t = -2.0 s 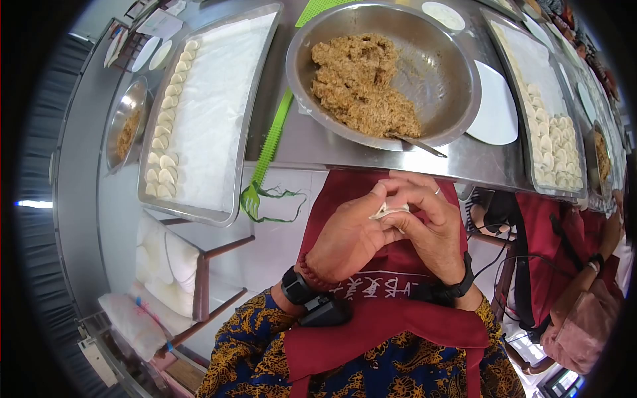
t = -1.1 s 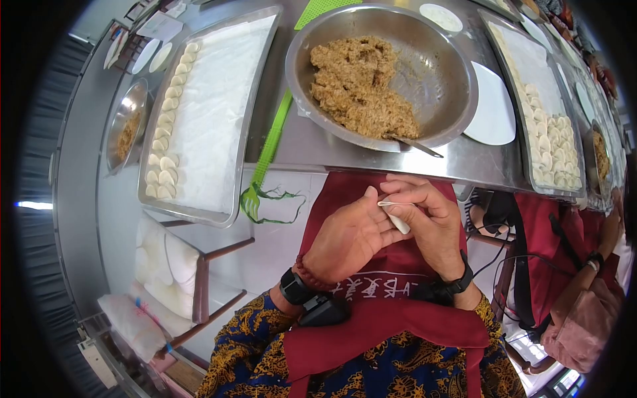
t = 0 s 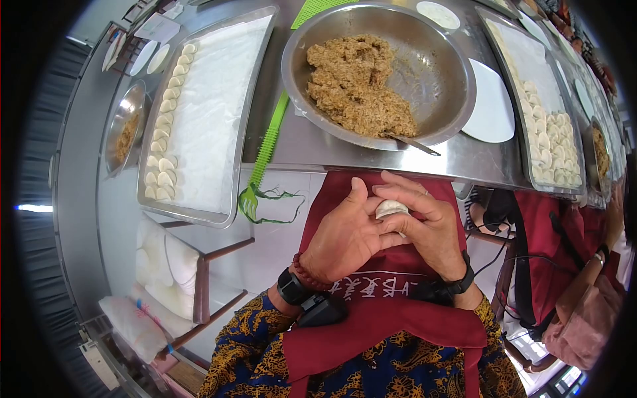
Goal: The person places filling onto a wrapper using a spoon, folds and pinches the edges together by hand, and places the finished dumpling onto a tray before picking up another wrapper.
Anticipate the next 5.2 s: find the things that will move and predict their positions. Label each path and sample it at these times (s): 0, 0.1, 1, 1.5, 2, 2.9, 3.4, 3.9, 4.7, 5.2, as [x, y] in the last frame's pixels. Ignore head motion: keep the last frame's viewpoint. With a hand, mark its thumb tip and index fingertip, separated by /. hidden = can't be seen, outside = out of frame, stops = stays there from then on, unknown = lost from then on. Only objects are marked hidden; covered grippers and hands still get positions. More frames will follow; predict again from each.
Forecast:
folded dumpling: [391, 209] [390, 209] [383, 212] [383, 207] [387, 214] [389, 215] [390, 215] [404, 214] [427, 211] [542, 89]
left hand: [354, 177]/[402, 189] [355, 176]/[402, 187] [352, 178]/[401, 187] [348, 173]/[405, 185] [349, 176]/[404, 188] [357, 180]/[403, 182] [363, 182]/[408, 189] [368, 183]/[412, 201] [348, 177]/[393, 204] [334, 178]/[364, 190]
right hand: [388, 217]/[382, 206] [388, 218]/[380, 211] [395, 212]/[385, 205] [396, 210]/[387, 202] [402, 210]/[392, 206] [396, 221]/[394, 195] [396, 220]/[395, 215] [384, 249]/[384, 237] [438, 206]/[431, 205] [541, 82]/[537, 81]

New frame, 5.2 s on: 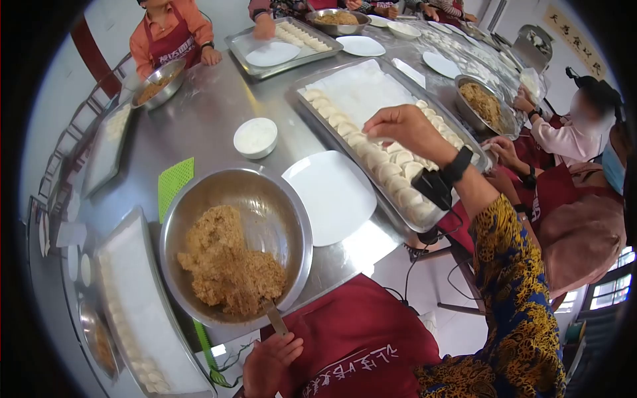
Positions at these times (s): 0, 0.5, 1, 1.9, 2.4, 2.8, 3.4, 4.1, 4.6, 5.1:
folded dumpling: [376, 138] [368, 116] [368, 127] [364, 118] stops
left hand: [255, 342]/[283, 334] [264, 342]/[281, 335] [274, 341]/[287, 333] [251, 366]/[271, 353] [233, 334]/[245, 321] [229, 326]/[238, 315] [240, 325]/[243, 314] [237, 323]/[242, 312] [239, 325]/[242, 311] [251, 326]/[246, 315]
right hand: [371, 133]/[367, 134] [364, 111]/[360, 110] [360, 118]/[354, 121] [342, 196]/[341, 180] [329, 240]/[340, 208] [319, 254]/[332, 211] unknown

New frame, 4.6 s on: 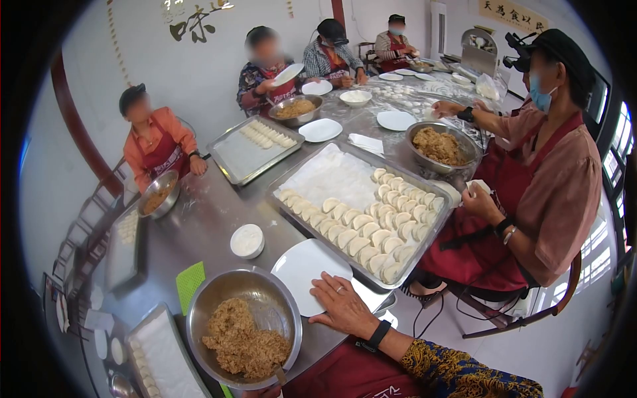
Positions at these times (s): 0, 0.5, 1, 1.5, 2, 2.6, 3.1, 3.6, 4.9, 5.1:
left hand: [258, 385]/[260, 376] [267, 384]/[262, 377] [265, 386]/[265, 381] [262, 379]/[265, 373] [266, 386]/[266, 379] [257, 385]/[261, 378] [255, 386]/[262, 381] [268, 387]/[267, 382] outside outside

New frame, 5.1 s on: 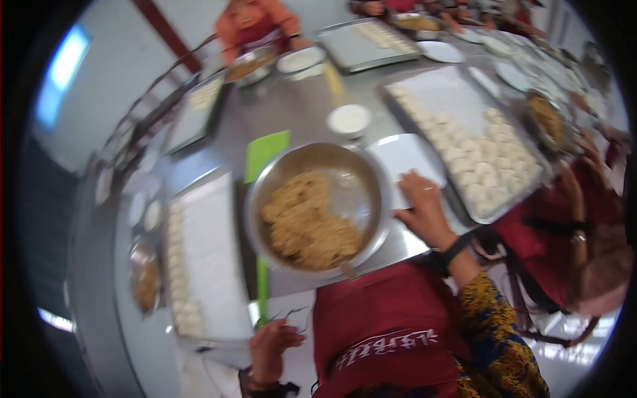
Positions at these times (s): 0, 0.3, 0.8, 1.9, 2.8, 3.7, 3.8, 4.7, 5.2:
small bunch of dumpling wrappers: [308, 73] [308, 73] [308, 73] [304, 72] [325, 76] [403, 188] [399, 190] [402, 196] [402, 196]
round dumpling wrapper: hidden hidden hidden hidden hidden hidden hidden [410, 155] [369, 278]
left hand: [274, 326]/[285, 323] [294, 323]/[303, 317] [280, 278]/[281, 265] [279, 278]/[281, 273] unknown
right hand: [395, 214]/[401, 183] [395, 212]/[398, 183] [383, 177]/[383, 183] [314, 77]/[313, 69] [331, 70]/[333, 71] [418, 188]/[412, 175] [411, 192]/[404, 176] [429, 146]/[414, 148] [384, 277]/[369, 272]

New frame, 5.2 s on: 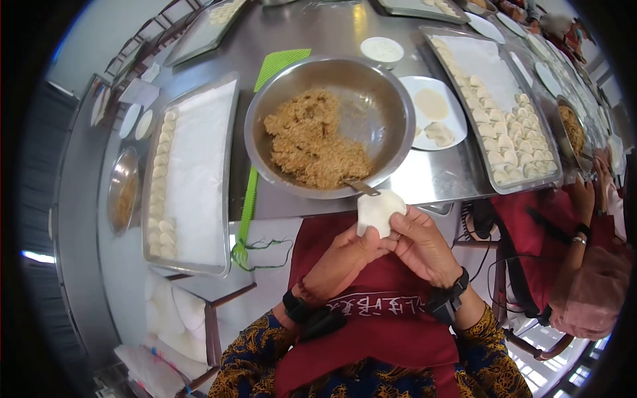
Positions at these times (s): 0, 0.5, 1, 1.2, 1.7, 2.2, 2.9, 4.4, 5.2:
round dumpling wrapper: [379, 212] [337, 231] [339, 237] [340, 235] [330, 234] [307, 231] [301, 220] [287, 224] [297, 227]
flat metal filling spoon: [362, 187] [362, 187] [362, 187] [362, 187] [362, 187] [364, 189] [363, 127] [318, 221] [382, 175]
left hand: [370, 227]/[390, 219] [332, 232]/[344, 213] [330, 240]/[340, 226] [325, 238]/[338, 227] [325, 244]/[336, 225] [291, 220]/[314, 212] [279, 209]/[304, 197] [254, 209]/[291, 199] [263, 215]/[297, 206]
right hand: [398, 214]/[379, 206] [351, 230]/[348, 230] [353, 225]/[350, 224] [355, 223]/[353, 222] [345, 227]/[343, 225] [352, 193]/[357, 180] [360, 121]/[358, 121] [332, 253]/[328, 233] [385, 183]/[381, 174]

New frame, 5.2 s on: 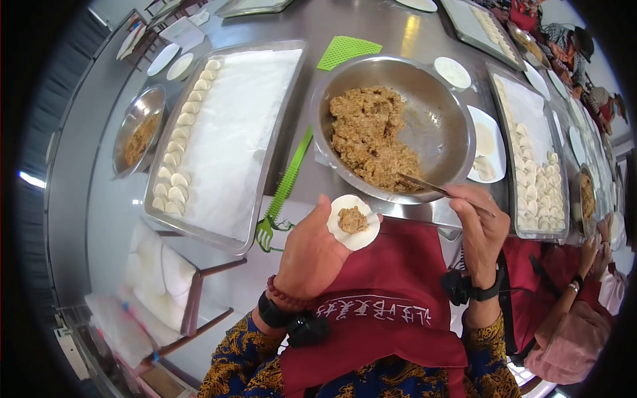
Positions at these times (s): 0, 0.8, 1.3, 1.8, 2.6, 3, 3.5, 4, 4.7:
round dumpling wrapper: [353, 222] [357, 214] [352, 211] [353, 216] [361, 222] [360, 225] [381, 233] [390, 228] hidden
flat metal filling spoon: [445, 193] [417, 173] [414, 172] [386, 232] [383, 254] [400, 247] hidden hidden [433, 213]
left hand: [321, 200]/[357, 200] [326, 190]/[362, 189] [321, 188]/[359, 186] [320, 190]/[362, 192] [328, 197]/[367, 201] [331, 209]/[359, 207] [364, 210]/[386, 210] [373, 206]/[386, 208] [360, 206]/[375, 212]
right hand: [455, 203]/[451, 194] [436, 174]/[426, 171] [432, 167]/[417, 169] [396, 261]/[399, 241] [393, 276]/[393, 268] [417, 274]/[417, 267] [449, 217]/[455, 212] [431, 199]/[438, 198] [439, 215]/[454, 188]

